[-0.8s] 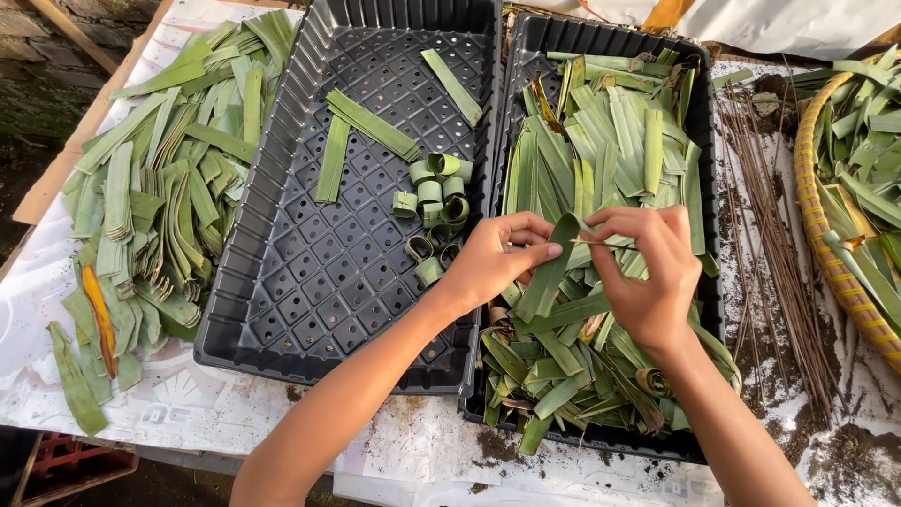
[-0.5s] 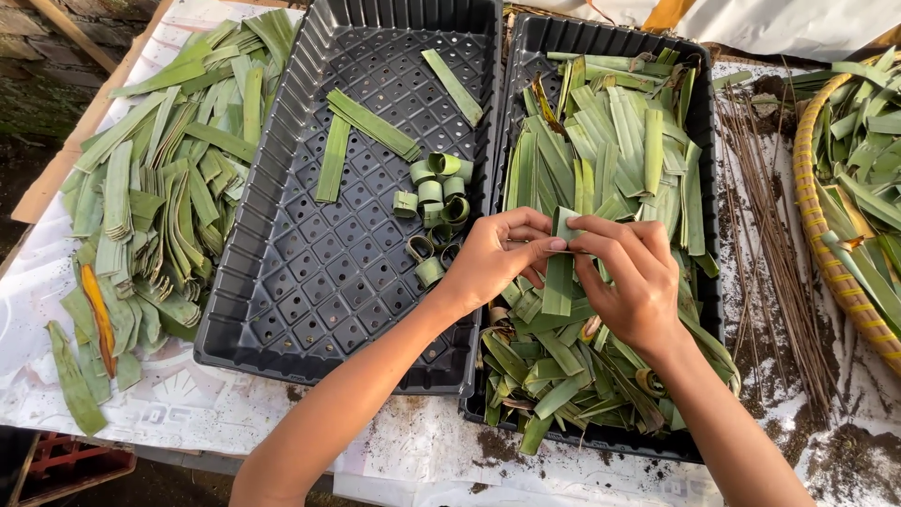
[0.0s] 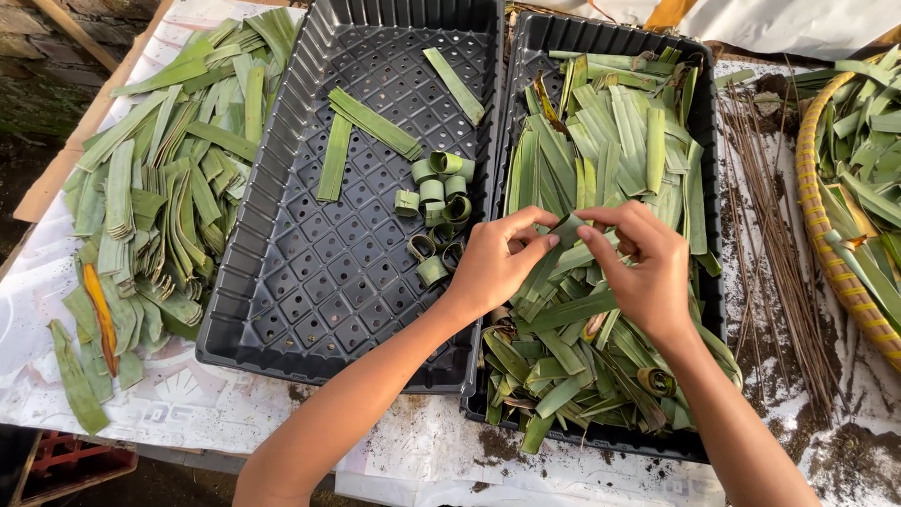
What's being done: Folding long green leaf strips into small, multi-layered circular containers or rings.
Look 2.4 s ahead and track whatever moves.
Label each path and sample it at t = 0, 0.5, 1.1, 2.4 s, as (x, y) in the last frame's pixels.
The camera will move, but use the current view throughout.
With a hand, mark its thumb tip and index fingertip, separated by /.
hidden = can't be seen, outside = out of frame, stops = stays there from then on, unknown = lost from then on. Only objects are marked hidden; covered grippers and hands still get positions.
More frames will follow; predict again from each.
green leaf strip: (558, 239) (550, 238) (559, 235) (581, 226)
right hand: (584, 229)/(579, 219) (549, 255)/(549, 241) (552, 242)/(563, 247) (574, 237)/(584, 245)

